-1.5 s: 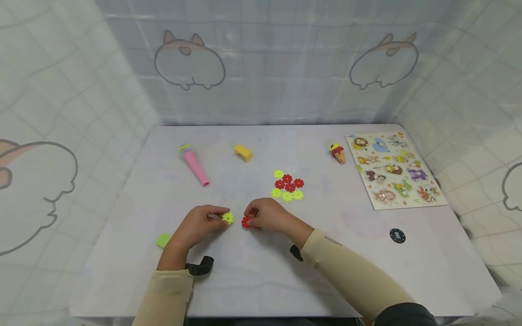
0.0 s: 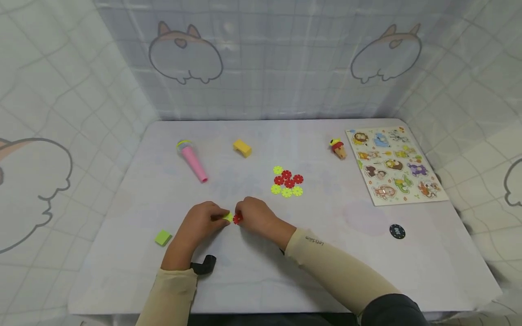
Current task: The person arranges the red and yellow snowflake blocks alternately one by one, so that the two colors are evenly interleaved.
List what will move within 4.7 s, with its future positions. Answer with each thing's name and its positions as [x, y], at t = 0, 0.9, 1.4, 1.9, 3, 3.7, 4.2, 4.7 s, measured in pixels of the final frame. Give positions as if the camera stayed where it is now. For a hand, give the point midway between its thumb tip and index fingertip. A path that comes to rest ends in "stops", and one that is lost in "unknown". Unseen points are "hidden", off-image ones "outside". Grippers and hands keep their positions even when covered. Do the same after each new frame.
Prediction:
yellow snowflake block: [298, 191] [298, 191] [298, 191] [297, 190] [297, 190] [270, 207] [252, 219] [251, 219]
left hand: [220, 220] [221, 219] [236, 220] stops
right hand: [231, 222] [250, 197] [291, 180] [292, 193] [293, 192] [266, 207] [247, 218] [249, 215]

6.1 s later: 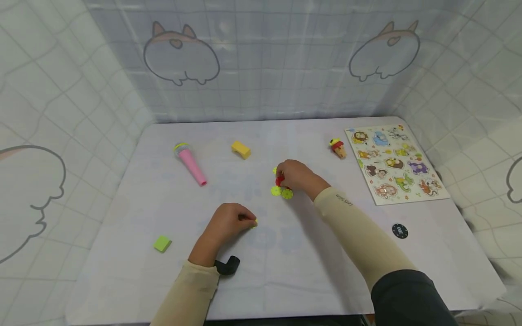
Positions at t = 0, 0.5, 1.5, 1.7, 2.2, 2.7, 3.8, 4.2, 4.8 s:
red snowflake block: [279, 180] [280, 187] [262, 222] stops
yellow snowflake block: [275, 170] [275, 170] [275, 170] [275, 170] [275, 170] [275, 170] [281, 177] [284, 217] [274, 222]
right hand: [272, 183] [276, 188] [257, 222] [258, 221] [270, 200] [275, 170] [276, 177] [279, 216] [270, 222]

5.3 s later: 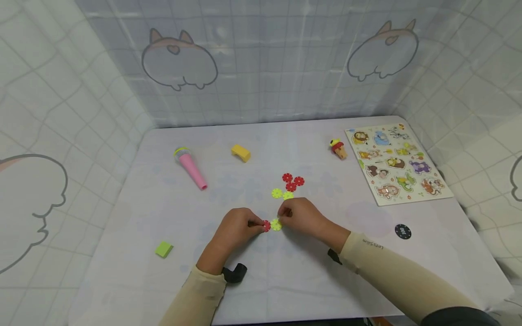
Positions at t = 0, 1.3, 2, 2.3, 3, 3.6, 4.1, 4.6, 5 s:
red snowflake block: [287, 177] [287, 177] [291, 207] [289, 223] stops
yellow snowflake block: [277, 193] [277, 193] [277, 193] [277, 193] [277, 193] [275, 192] [305, 208] [300, 223] [299, 223]
left hand: [258, 231] [269, 230] stops
right hand: [273, 221] [281, 178] [286, 205] [283, 225] [277, 200] [269, 194] [300, 209] [297, 223] [296, 223]

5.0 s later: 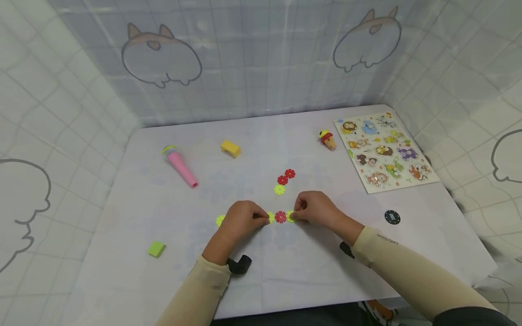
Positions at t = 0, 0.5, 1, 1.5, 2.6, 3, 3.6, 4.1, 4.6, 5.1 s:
red snowflake block: [290, 173] [290, 173] [290, 174] [292, 174] [304, 215] stops
yellow snowflake block: [280, 189] [280, 189] [280, 189] [280, 189] [280, 189] [280, 189] [280, 189] [280, 188] [311, 188] [317, 214]
left hand: [262, 223] [261, 223] [261, 224] [261, 225] [262, 223] [263, 223] [287, 220] stops
right hand: [288, 217] [288, 212] [283, 172] [289, 174] [301, 215] [299, 209] [271, 189] [273, 189] [306, 188] [314, 215]

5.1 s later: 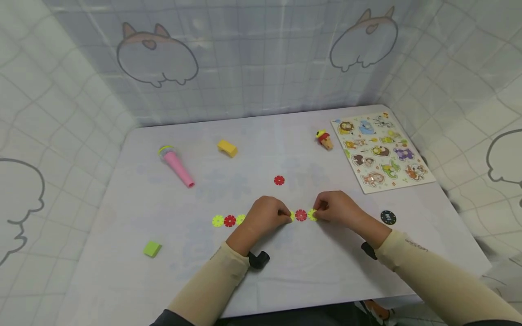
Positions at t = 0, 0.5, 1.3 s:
right hand: [310, 215] [294, 192] [273, 180]

